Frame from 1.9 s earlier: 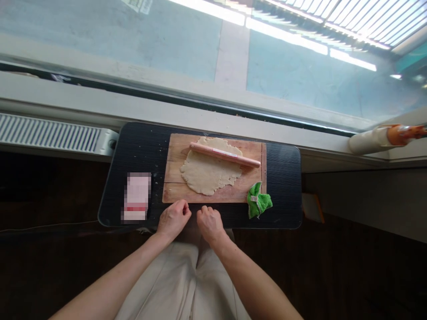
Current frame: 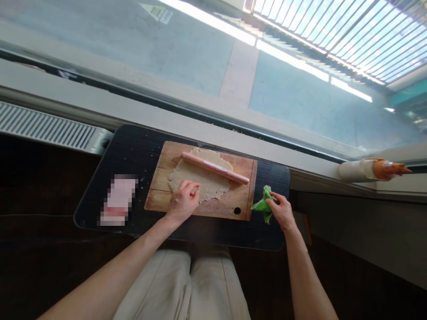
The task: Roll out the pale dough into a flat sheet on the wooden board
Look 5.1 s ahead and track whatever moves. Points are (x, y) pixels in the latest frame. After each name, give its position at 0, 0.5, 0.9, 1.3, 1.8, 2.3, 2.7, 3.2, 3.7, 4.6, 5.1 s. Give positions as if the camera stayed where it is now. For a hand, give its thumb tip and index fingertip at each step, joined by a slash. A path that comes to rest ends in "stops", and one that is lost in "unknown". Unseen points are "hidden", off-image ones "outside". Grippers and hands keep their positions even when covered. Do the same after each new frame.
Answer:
wooden rolling pin: (215, 168) (215, 168) (215, 168) (215, 168) (215, 168) (215, 168) (215, 168) (215, 168) (215, 168) (207, 179) (207, 187)
green cloth: hidden (271, 194) (271, 157) (249, 140) (213, 124) (214, 134) (215, 132) (230, 130) (259, 202) (263, 198) (263, 198)
left hand: (197, 192)/(201, 187) (209, 185)/(211, 180) (209, 169)/(210, 164) (191, 166)/(193, 162) (176, 163)/(179, 158) (185, 126)/(186, 126) (189, 126)/(190, 127) (197, 181)/(202, 182) (202, 189)/(204, 191) (192, 168)/(194, 162) (200, 178)/(199, 163)

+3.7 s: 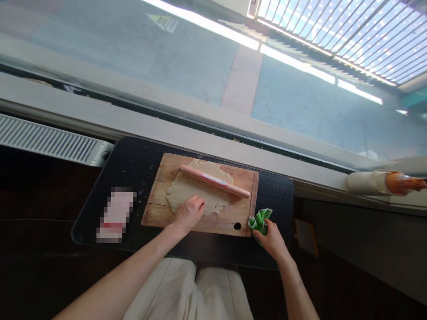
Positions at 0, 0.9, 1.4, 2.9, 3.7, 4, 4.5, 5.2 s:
wooden rolling pin: (215, 181) (206, 193) (206, 202) (211, 201) (214, 187) (212, 197) (214, 192) (214, 203)
green cloth: (260, 221) (263, 224) (263, 224) (252, 171) (317, 174) stops
left hand: (201, 204)/(203, 206) (190, 184)/(193, 177) (199, 192)/(198, 177) (197, 201)/(204, 191) (202, 176)/(200, 160) (199, 187)/(199, 170) (200, 188)/(201, 171) (202, 198)/(204, 181)
right hand: (261, 229)/(265, 221) (228, 201)/(223, 195) (227, 193)/(229, 181) (263, 182)/(261, 171) (225, 180)/(226, 170) (221, 187)/(224, 173) (221, 186)/(224, 172) (219, 204)/(223, 190)

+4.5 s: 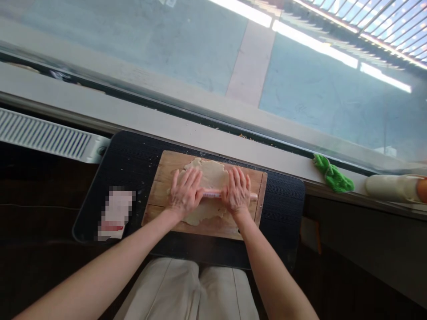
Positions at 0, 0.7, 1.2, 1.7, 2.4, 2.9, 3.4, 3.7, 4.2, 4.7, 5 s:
wooden rolling pin: (218, 194) (218, 207) (218, 211) (219, 208) (218, 204) (217, 190) (212, 180) (210, 183) (208, 180) (208, 176) (206, 172)
left hand: (203, 190)/(204, 171) (205, 200)/(207, 182) (207, 205)/(209, 187) (208, 202)/(210, 185) (204, 203)/(207, 186) (203, 192)/(200, 173) (196, 176)/(192, 158) (196, 184)/(192, 166) (193, 178)/(190, 160) (191, 169)/(188, 154) (190, 160)/(183, 144)
right hand: (225, 188)/(229, 173) (224, 208)/(228, 192) (221, 211)/(228, 195) (222, 205)/(228, 189) (219, 204)/(224, 188) (217, 186)/(223, 170) (211, 169)/(213, 158) (210, 175)/(211, 160) (209, 167)/(210, 154) (208, 160)/(209, 149) (208, 157)/(214, 144)

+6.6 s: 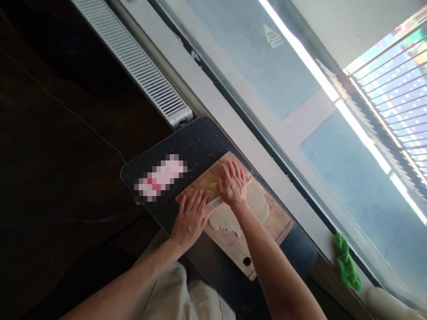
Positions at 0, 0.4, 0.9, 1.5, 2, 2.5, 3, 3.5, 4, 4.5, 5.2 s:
wooden rolling pin: (219, 200) (215, 197) (217, 199) (217, 201) (202, 214) (201, 212) (196, 208) (198, 210) (196, 209) (200, 215) (198, 214)
left hand: (208, 212)/(208, 195) (210, 209)/(207, 191) (213, 207)/(209, 188) (213, 208)/(210, 187) (184, 226)/(192, 214) (186, 227)/(189, 209) (185, 224)/(186, 205) (187, 227)/(189, 208) (188, 225)/(190, 209) (192, 228)/(195, 213) (192, 227)/(193, 212)
right hand: (221, 179)/(223, 165) (212, 174)/(214, 160) (214, 179)/(213, 164) (218, 184)/(215, 171) (203, 192)/(202, 178) (199, 198)/(198, 183) (190, 187)/(193, 169) (192, 193)/(193, 176) (185, 188)/(189, 170) (193, 195)/(195, 178) (186, 191)/(189, 174)

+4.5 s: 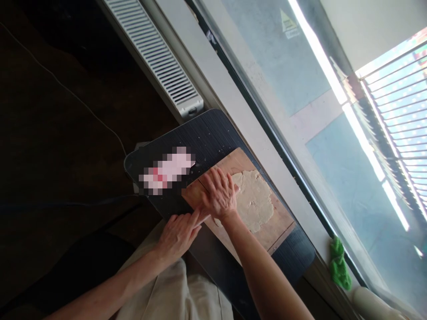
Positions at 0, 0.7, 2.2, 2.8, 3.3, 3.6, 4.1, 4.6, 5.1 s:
wooden rolling pin: (207, 212) (206, 211) (236, 233) (239, 233) (242, 230) (249, 228) (245, 234) (239, 240) (236, 244)
left hand: (198, 224)/(201, 208) (198, 223)/(198, 208) (242, 211)/(249, 198) (237, 216)/(247, 202) (234, 224)/(238, 218) (251, 209)/(258, 194) (245, 216)/(254, 200) (237, 225)/(248, 210) (233, 231)/(245, 216)
right hand: (201, 191)/(204, 174) (194, 187)/(198, 169) (250, 236)/(251, 231) (260, 236)/(258, 230) (269, 235)/(265, 229) (267, 236)/(273, 229) (257, 243)/(267, 234) (250, 252)/(261, 241) (243, 259)/(255, 247)

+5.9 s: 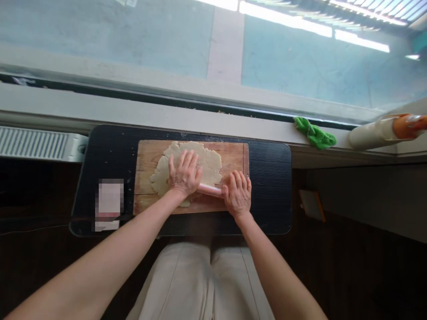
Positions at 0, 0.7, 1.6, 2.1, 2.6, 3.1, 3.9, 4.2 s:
wooden rolling pin: (208, 189) (219, 174) (220, 163) (225, 166) (223, 167) (222, 167) (225, 161) (221, 167)
left hand: (201, 168)/(200, 154) (222, 154)/(220, 140) (232, 136)/(230, 128) (239, 143)/(238, 131) (233, 144)/(233, 135) (231, 145)/(231, 135) (234, 141)/(233, 129) (227, 149)/(228, 139)
right hand: (225, 188)/(230, 175) (239, 171)/(244, 162) (226, 176)/(236, 163) (224, 177)/(235, 164) (222, 177)/(235, 164) (223, 177)/(235, 164) (240, 163)/(248, 155) (232, 173)/(240, 163)

